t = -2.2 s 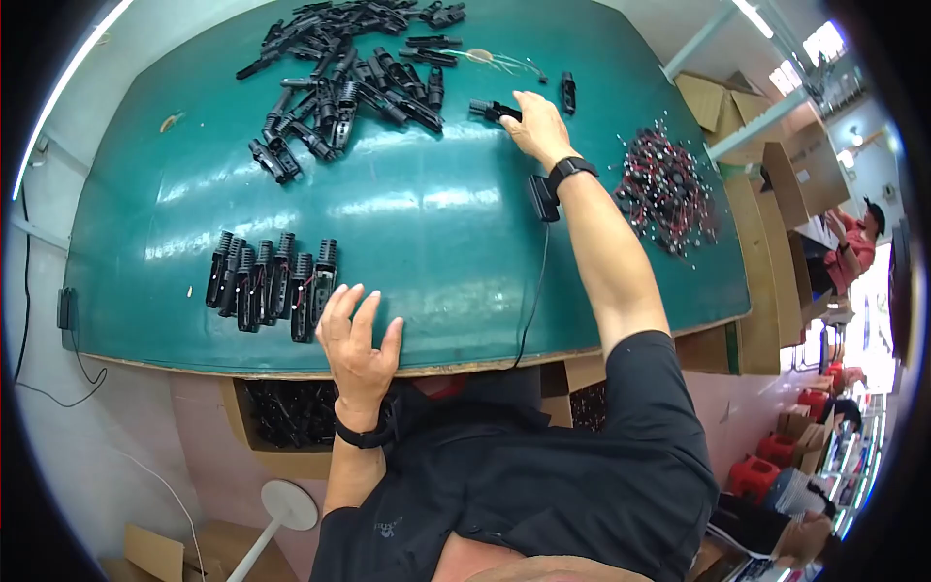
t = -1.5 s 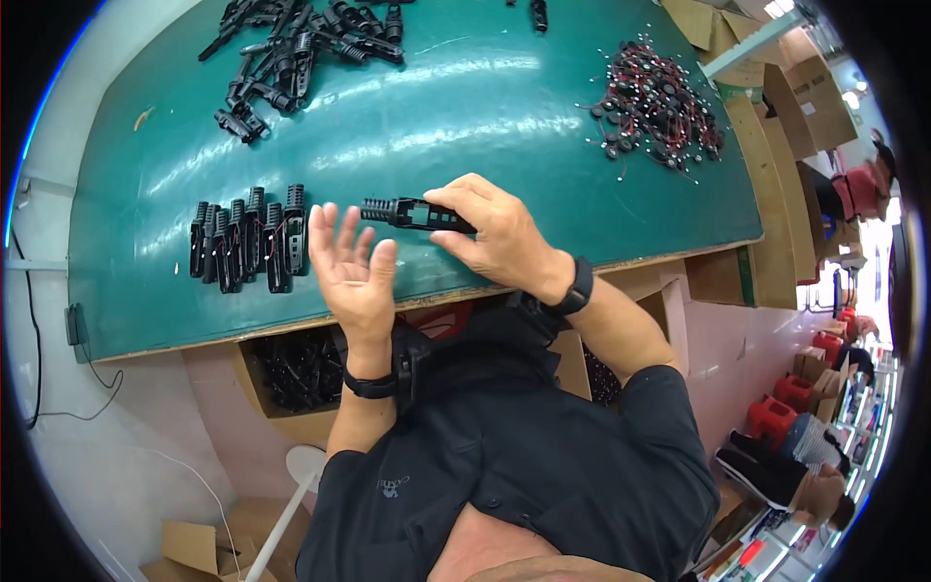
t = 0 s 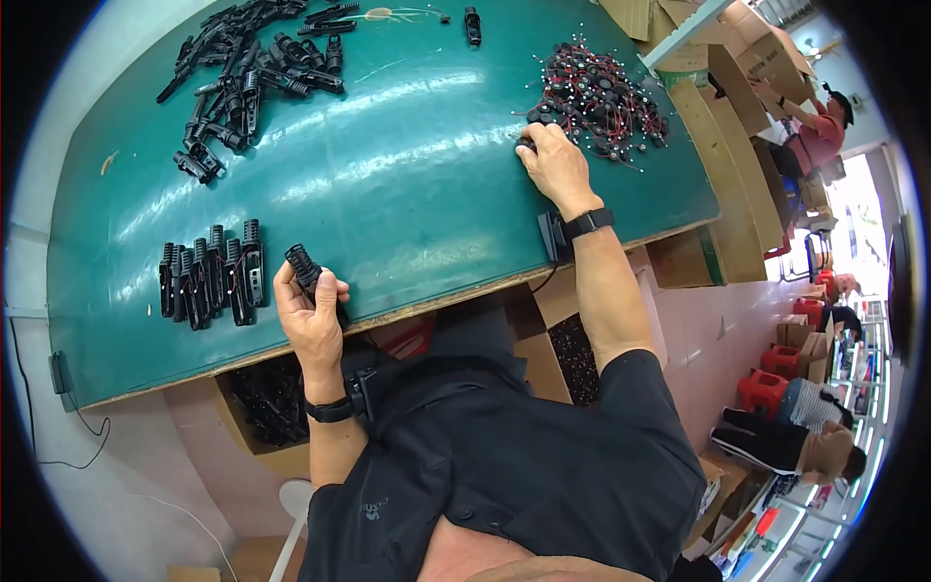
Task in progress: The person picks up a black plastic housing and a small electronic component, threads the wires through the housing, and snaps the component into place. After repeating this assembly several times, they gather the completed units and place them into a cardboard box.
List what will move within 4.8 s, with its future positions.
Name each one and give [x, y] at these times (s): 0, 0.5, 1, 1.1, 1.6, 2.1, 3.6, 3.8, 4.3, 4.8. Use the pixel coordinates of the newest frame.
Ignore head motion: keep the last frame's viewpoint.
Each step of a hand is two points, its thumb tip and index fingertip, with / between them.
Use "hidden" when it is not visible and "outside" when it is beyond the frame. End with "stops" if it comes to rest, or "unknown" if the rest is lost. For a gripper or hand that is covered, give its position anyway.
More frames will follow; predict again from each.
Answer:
black plastic housing: [311, 279] [312, 280] [314, 278] [314, 278] [323, 275] [340, 294] [340, 323] stops
small round component with red wires: [524, 143] [523, 136] [516, 142] [542, 129] [516, 129] [425, 243] [379, 349] [385, 339] stops
right hand: [522, 146]/[528, 141] [530, 140]/[531, 133] [514, 141]/[518, 132] [520, 129]/[524, 123] [516, 130]/[508, 116] [436, 246]/[404, 226] [397, 354]/[369, 344] [398, 348]/[370, 335] [399, 344]/[372, 333] [406, 340]/[382, 330]

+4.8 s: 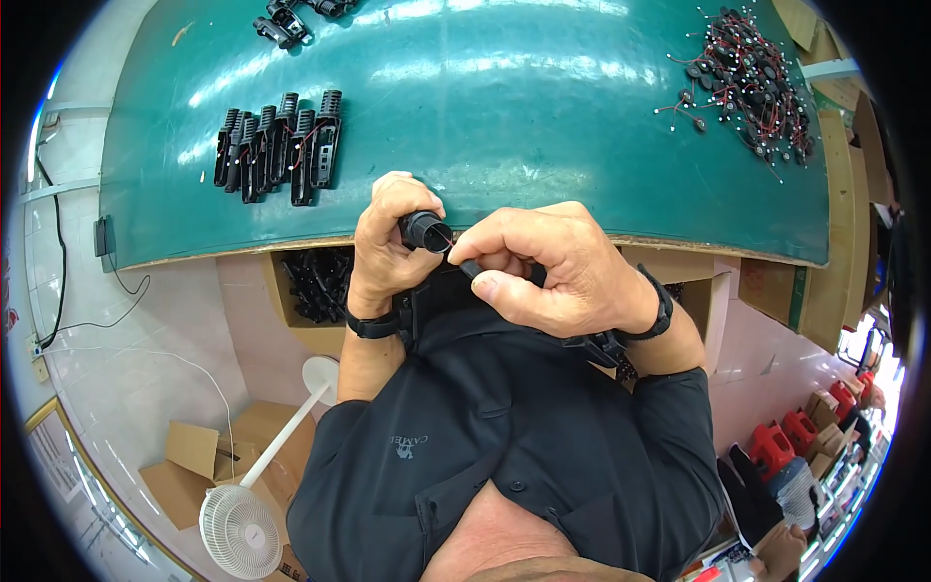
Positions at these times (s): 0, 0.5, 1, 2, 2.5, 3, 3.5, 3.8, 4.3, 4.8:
black plastic housing: [419, 230] [424, 230] [425, 230] [416, 228] [422, 228] [422, 229] [426, 228] [441, 227] [436, 214] [434, 213]
small round component with red wires: [471, 269] [479, 269] [478, 272] [480, 262] [476, 265] [475, 264] [480, 244] [490, 213] [490, 202] [491, 200]
left hand: [445, 235]/[435, 209] [450, 236]/[444, 207] [451, 236]/[447, 206] [436, 234]/[438, 196] [439, 237]/[444, 199] [439, 237]/[444, 198] [440, 237]/[453, 194] [441, 240]/[457, 192] [443, 234]/[439, 186] [439, 235]/[441, 182]
right hand: [488, 281]/[463, 260] [492, 280]/[470, 261] [494, 280]/[468, 261] [495, 270]/[462, 247] [493, 275]/[462, 250] [492, 275]/[461, 253] [495, 250]/[464, 235] [505, 213]/[475, 200] [493, 207]/[481, 186] [496, 201]/[485, 185]

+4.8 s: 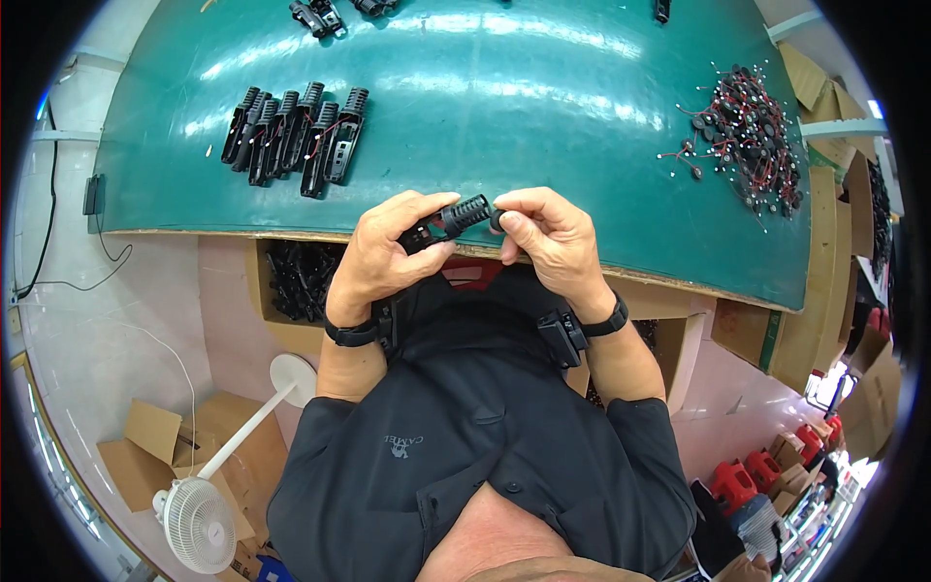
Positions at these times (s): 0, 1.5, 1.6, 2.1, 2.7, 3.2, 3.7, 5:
left hand: [442, 246]/[453, 195] [444, 260]/[455, 206] [446, 259]/[456, 205] [450, 258]/[457, 204] [448, 266]/[459, 208] [444, 261]/[442, 216] [443, 261]/[443, 214] [453, 243]/[446, 198]
right hand: [503, 221]/[494, 204] [505, 222]/[490, 204] [498, 228]/[487, 206] [498, 233]/[488, 215] [502, 231]/[500, 201] [502, 236]/[496, 208] [499, 238]/[496, 206] [481, 248]/[499, 181]

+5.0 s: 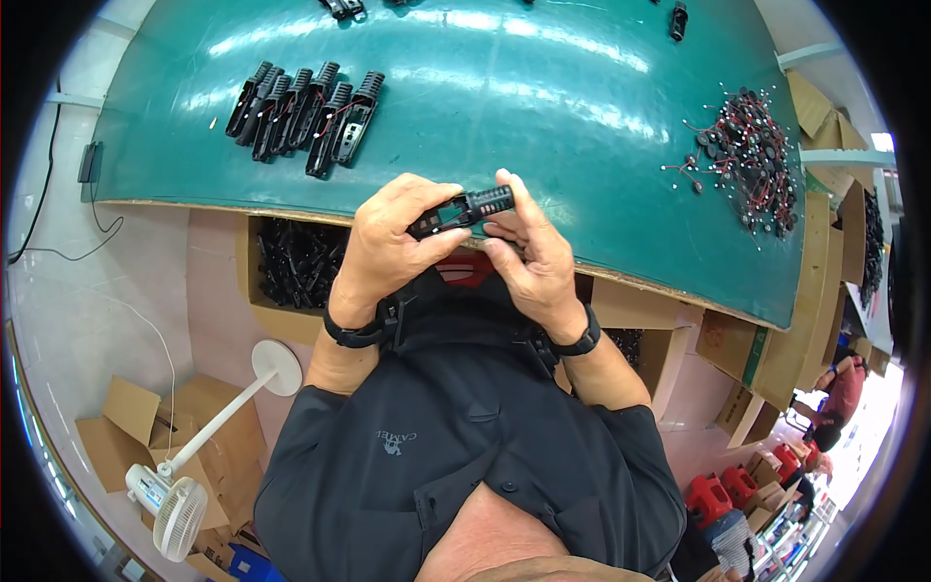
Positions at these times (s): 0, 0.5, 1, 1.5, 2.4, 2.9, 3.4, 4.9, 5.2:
black plastic housing: [457, 212] [484, 205] [486, 210] [497, 219] [463, 182] [351, 121] stops
left hand: [457, 234]/[455, 188] [463, 223]/[457, 207] [465, 233]/[455, 217] [471, 240]/[466, 225] [456, 213]/[441, 199] [368, 160]/[349, 130] [376, 164]/[357, 137] [396, 166]/[378, 142] [445, 178]/[438, 150]
right hand: [484, 242]/[509, 176] [513, 226]/[533, 187] [503, 233]/[529, 170] [472, 251]/[533, 125] [482, 217]/[536, 120] [374, 167]/[361, 121] [359, 19]/outside [553, 130]/[572, 95] [526, 95]/[538, 71]

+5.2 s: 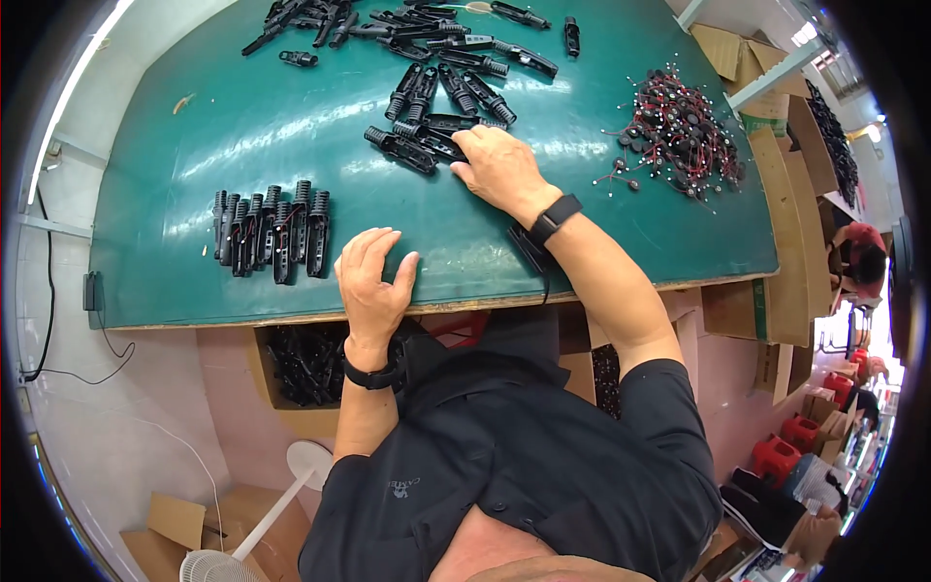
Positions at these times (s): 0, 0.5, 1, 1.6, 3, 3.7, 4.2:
black plastic housing: [433, 143] [468, 193] [398, 241] [408, 249] [401, 275] [402, 279] [426, 275]
small round component with red wires: hidden hidden [636, 187] [588, 211] [469, 296] [459, 300] [482, 271]
left hand: [411, 258]/[398, 236] [434, 252]/[424, 226] [392, 251]/[401, 231] [422, 264]/[404, 228] [418, 287]/[395, 251] [417, 290]/[395, 253] [434, 291]/[417, 253]
right hand: [458, 163]/[462, 138] [503, 234]/[506, 210] [633, 189]/[640, 176] [581, 210]/[583, 203] [485, 302]/[481, 284] [481, 312]/[474, 294] [485, 286]/[476, 259]

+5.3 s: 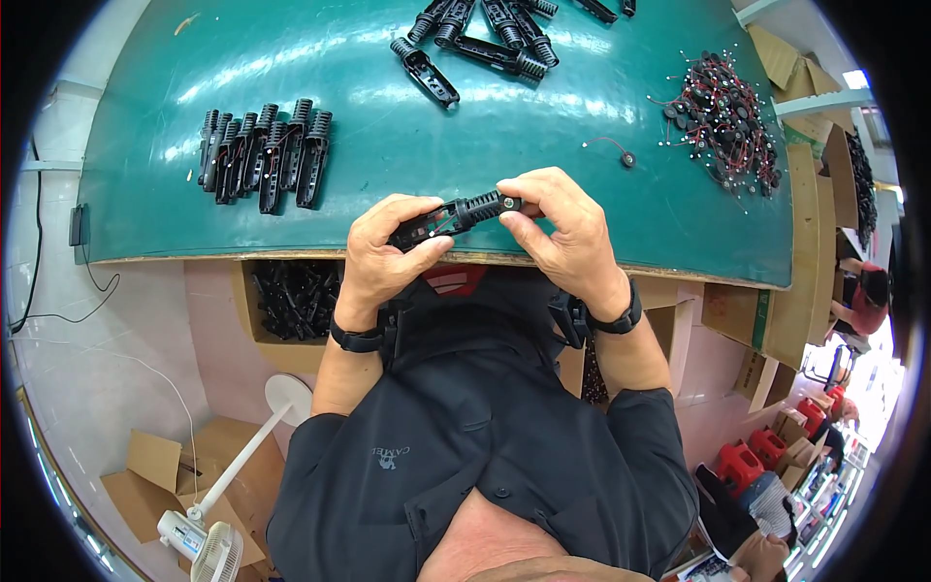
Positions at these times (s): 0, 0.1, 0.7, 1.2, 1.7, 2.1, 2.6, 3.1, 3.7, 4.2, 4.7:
black plastic housing: [445, 221] [445, 222] [451, 225] [448, 226] [445, 215] [442, 215] [455, 232] [453, 231] [447, 220] [340, 161] [322, 158]
left hand: [446, 243]/[437, 201] [447, 243]/[438, 202] [450, 244]/[443, 206] [443, 249]/[440, 210] [444, 240]/[434, 203] [442, 240]/[433, 203] [449, 252]/[445, 215] [451, 254]/[447, 214] [450, 234]/[435, 202] [350, 189]/[323, 157] [338, 192]/[319, 166]
right hand: [507, 215]/[504, 186] [508, 217]/[505, 187] [513, 223]/[506, 195] [509, 218]/[500, 198] [495, 218]/[499, 189] [486, 228]/[498, 186] [446, 266]/[473, 142] [440, 267]/[487, 135] [440, 238]/[478, 120] [361, 192]/[342, 152] [396, 142]/[394, 103]

